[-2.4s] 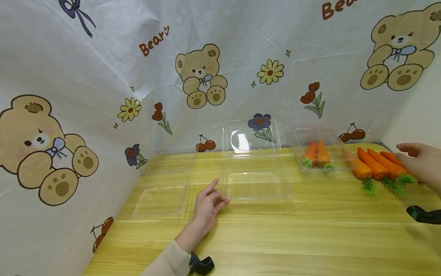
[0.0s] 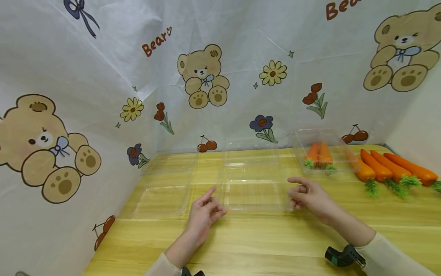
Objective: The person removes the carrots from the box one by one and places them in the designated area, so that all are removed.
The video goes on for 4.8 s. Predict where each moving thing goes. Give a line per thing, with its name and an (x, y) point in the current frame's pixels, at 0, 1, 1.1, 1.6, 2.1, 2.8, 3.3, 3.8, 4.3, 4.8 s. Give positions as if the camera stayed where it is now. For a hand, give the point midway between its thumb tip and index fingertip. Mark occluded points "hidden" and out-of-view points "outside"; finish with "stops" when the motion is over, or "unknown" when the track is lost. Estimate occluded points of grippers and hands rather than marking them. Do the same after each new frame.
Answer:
empty clear plastic clamshell box: (253, 179) (245, 182) (243, 182) (233, 182) (226, 181) (220, 182) stops
left hand: (219, 194) (210, 198) (208, 198) (198, 196) (191, 195) (185, 193) (185, 190) (201, 188) (230, 183) (246, 185)
right hand: (292, 185) (282, 187) (280, 187) (271, 187) (264, 186) (258, 185) (261, 184) (283, 182) (301, 178) (311, 173)

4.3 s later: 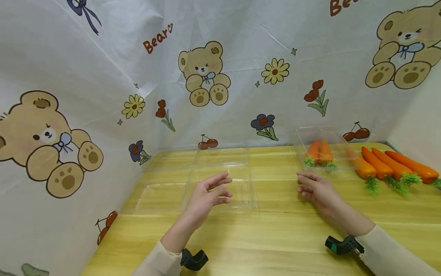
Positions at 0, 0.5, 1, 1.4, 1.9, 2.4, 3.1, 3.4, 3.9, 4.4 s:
clear plastic carrot box with hinged lid: (324, 150) (324, 150) (324, 150) (324, 151) (317, 154) (313, 160) (308, 166) stops
orange toy carrot: (326, 153) (326, 153) (326, 153) (325, 153) (320, 155) (315, 158) (307, 163) (305, 164) (302, 166) (302, 168)
orange toy carrot: (314, 151) (314, 151) (314, 151) (313, 152) (308, 155) (303, 159) (299, 168) (298, 170) (298, 174) (301, 177)
left hand: (231, 180) (247, 181) (255, 183) (267, 186) (282, 188) (291, 186) (294, 184) (287, 179) (276, 178) (272, 175)
right hand: (301, 175) (311, 170) (309, 168) (309, 169) (312, 177) (317, 184) (331, 196) (335, 198) (345, 198) (355, 198)

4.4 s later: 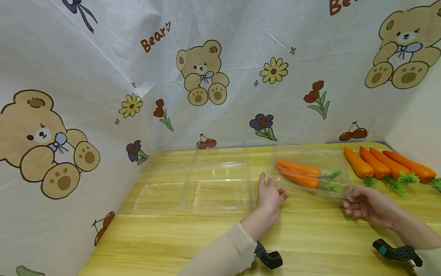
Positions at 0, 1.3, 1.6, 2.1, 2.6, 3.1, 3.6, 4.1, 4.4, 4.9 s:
right hand: (353, 198) (355, 186) (356, 193) (355, 190) (353, 188) (353, 187) (352, 185) (354, 186) (358, 181) (360, 169)

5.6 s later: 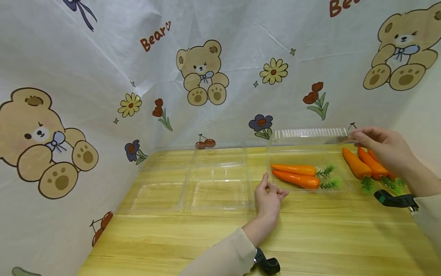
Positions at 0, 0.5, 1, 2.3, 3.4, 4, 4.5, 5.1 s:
right hand: (357, 137) (354, 122) (347, 121) (333, 131) (305, 156) (301, 166) (299, 171) (298, 170)

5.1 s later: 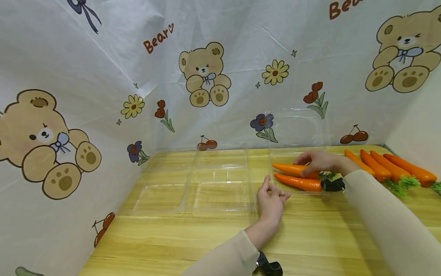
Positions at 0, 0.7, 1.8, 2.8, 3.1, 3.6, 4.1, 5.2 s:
orange toy carrot: (298, 170) (310, 157) (345, 165) (383, 189) (388, 194) (392, 201) (391, 206) (393, 208)
right hand: (300, 172) (311, 156) (348, 162) (393, 185) (398, 191) (401, 198) (401, 202) (370, 181)

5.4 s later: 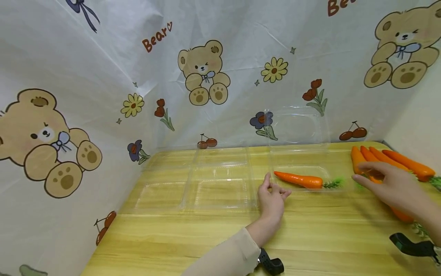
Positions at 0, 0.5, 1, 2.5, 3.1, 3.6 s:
orange toy carrot: (302, 181) (302, 181) (302, 181) (302, 181) (302, 178) (306, 168)
right hand: (358, 173) (328, 170) (314, 167) (309, 183) (309, 179) (313, 170)

